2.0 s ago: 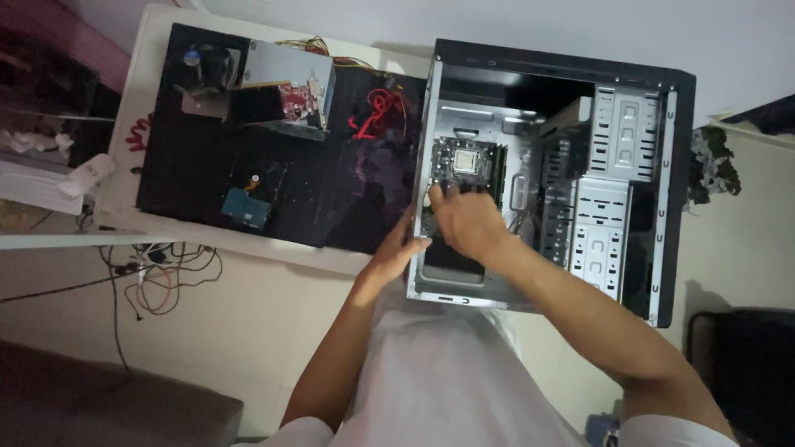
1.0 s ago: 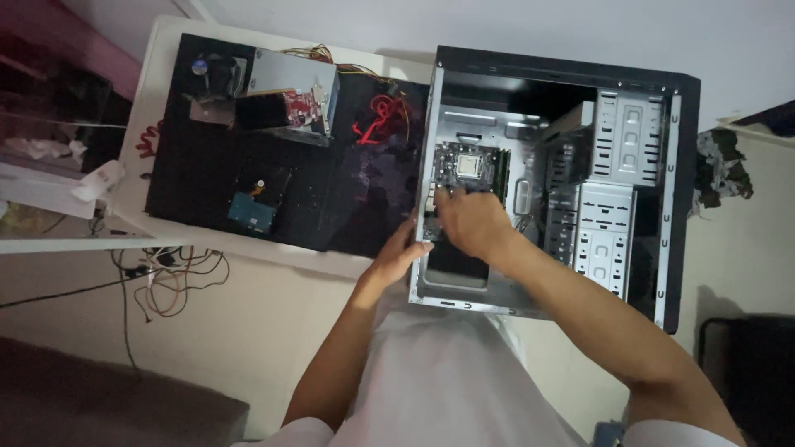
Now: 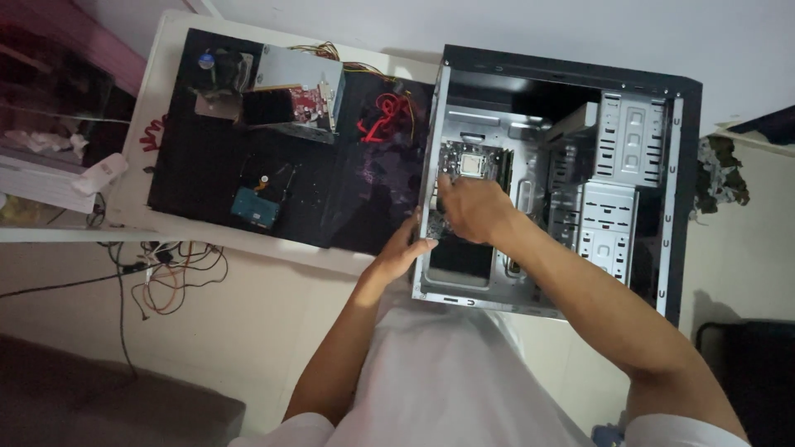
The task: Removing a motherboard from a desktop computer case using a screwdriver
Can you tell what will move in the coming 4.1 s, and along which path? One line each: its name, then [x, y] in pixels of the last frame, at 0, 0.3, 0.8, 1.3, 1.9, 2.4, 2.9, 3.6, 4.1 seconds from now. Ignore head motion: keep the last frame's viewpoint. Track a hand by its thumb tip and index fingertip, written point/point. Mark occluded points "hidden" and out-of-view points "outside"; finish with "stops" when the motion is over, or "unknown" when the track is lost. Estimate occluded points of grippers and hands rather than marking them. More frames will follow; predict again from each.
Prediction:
left hand: [443, 240]/[425, 202] [440, 241]/[430, 201] [440, 242]/[410, 209] [439, 240]/[413, 205] [433, 240]/[412, 207] [441, 237]/[421, 199] [441, 236]/[423, 196] stops

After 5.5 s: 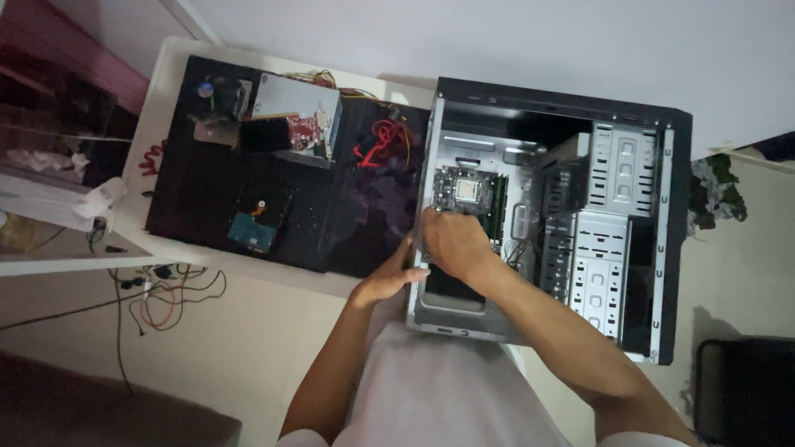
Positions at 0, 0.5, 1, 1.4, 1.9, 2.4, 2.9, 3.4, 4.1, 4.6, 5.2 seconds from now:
black-handled screwdriver: [436, 212] [436, 213] [439, 216] [438, 219] [437, 224] [448, 219] [439, 224] [442, 228] [684, 292] [676, 296] [672, 296]
left hand: [447, 270]/[424, 224] [436, 270]/[418, 226] [437, 266]/[416, 230] [430, 267]/[409, 236] [429, 264]/[410, 236] [433, 265]/[410, 235] [433, 267]/[409, 234] [434, 265]/[411, 232] [398, 216]/[400, 210] [470, 237]/[467, 224] [462, 221]/[466, 225]
right hand: [438, 232]/[438, 230] [439, 236]/[443, 231] [435, 243]/[440, 225] [441, 241]/[439, 225] [435, 250]/[441, 234] [439, 246]/[451, 227] [438, 241]/[444, 232] [439, 239]/[451, 233] [701, 324]/[681, 324] [699, 334]/[675, 340] [695, 331]/[673, 333]

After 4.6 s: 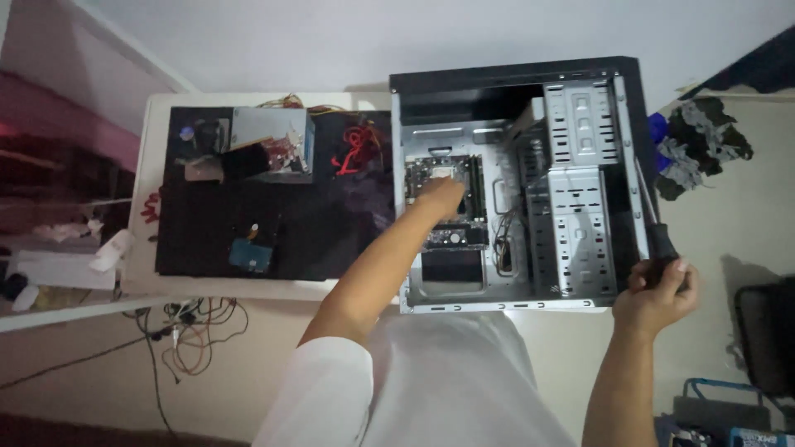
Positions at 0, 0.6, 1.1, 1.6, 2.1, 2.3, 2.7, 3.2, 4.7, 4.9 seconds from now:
black-handled screwdriver: [656, 228] [651, 229] [649, 229] [648, 230] [652, 230] [654, 232] [655, 234] [651, 223] [506, 222] [502, 218]
left hand: [454, 218]/[449, 206] [445, 205]/[451, 209] [453, 207]/[456, 216] [466, 231]/[449, 210] [477, 124]/[455, 143] [480, 127]/[454, 145] [493, 160]/[455, 144] [484, 138]/[460, 131] [410, 261]/[393, 212] [409, 261]/[394, 214]
right hand: [684, 261]/[665, 273] [679, 257]/[660, 265] [679, 259]/[659, 274] [678, 259]/[660, 270] [684, 262]/[667, 264] [685, 263]/[667, 267] [686, 263]/[668, 265] [678, 255]/[660, 263] [503, 173]/[495, 190] [501, 172]/[494, 189]

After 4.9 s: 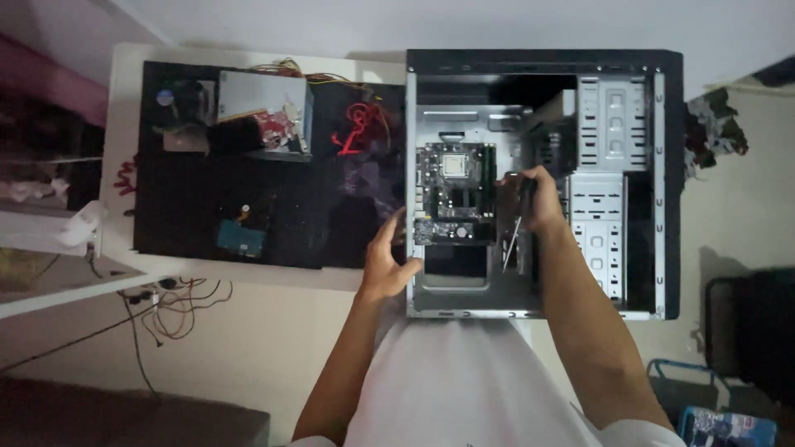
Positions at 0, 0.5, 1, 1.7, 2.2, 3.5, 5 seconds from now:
left hand: [419, 261]/[406, 209] [419, 263]/[402, 210] [421, 262]/[403, 209] [293, 240]/[278, 238] [297, 240]/[285, 235] [302, 228]/[301, 228] [300, 228]/[295, 230]

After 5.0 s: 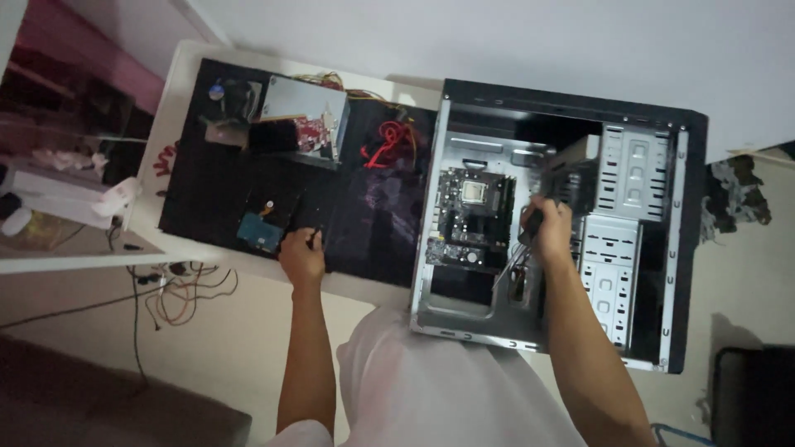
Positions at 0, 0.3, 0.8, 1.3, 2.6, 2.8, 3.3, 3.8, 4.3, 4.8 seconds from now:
black-handled screwdriver: [523, 241] [525, 223] [555, 165] [546, 157] [533, 149] [539, 150] [543, 151] [540, 149] [542, 147] [555, 148]
left hand: [316, 232]/[311, 233] [343, 222]/[337, 220] [527, 143]/[530, 146] [544, 116]/[544, 135] [522, 171]/[529, 163] [523, 169]/[529, 166] [524, 173]/[526, 170] [528, 172]/[520, 169] [533, 169]/[528, 166] [519, 170]/[517, 166]
right hand: [533, 199]/[523, 216] [549, 187]/[540, 203] [555, 143]/[568, 147] [543, 140]/[553, 147] [524, 160]/[535, 145] [546, 158]/[539, 145] [537, 152]/[550, 140] [529, 152]/[543, 140] [534, 150]/[544, 134] [548, 144]/[556, 139]

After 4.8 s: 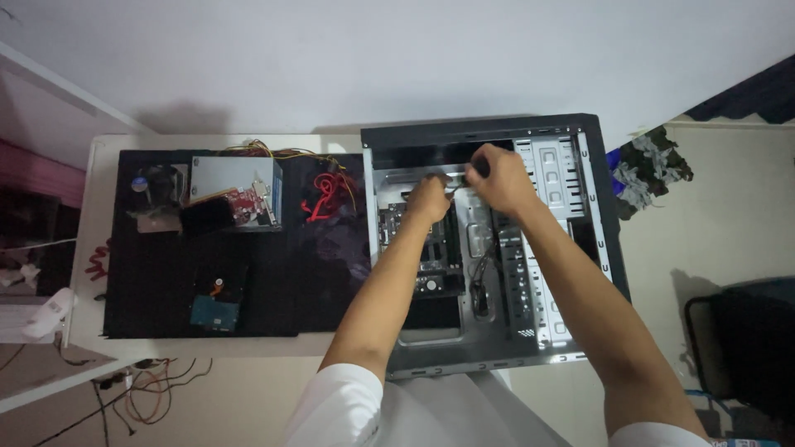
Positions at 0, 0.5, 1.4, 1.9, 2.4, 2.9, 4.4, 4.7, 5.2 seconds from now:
black-handled screwdriver: [473, 171] [519, 181] [506, 298] [496, 290] [496, 292] [489, 295] stops
left hand: [450, 195]/[448, 191] [450, 199]/[449, 195] [459, 198]/[458, 204] [326, 230]/[324, 226] [252, 290]/[248, 288] [275, 288]/[268, 287] [470, 295]/[467, 298] stops
right hand: [466, 169]/[473, 163] [520, 174]/[528, 170] [508, 294]/[513, 291] [504, 285]/[509, 283] [504, 286]/[511, 281] [496, 292]/[520, 301] [480, 295]/[487, 281] [480, 303]/[483, 281] [473, 293]/[482, 282]

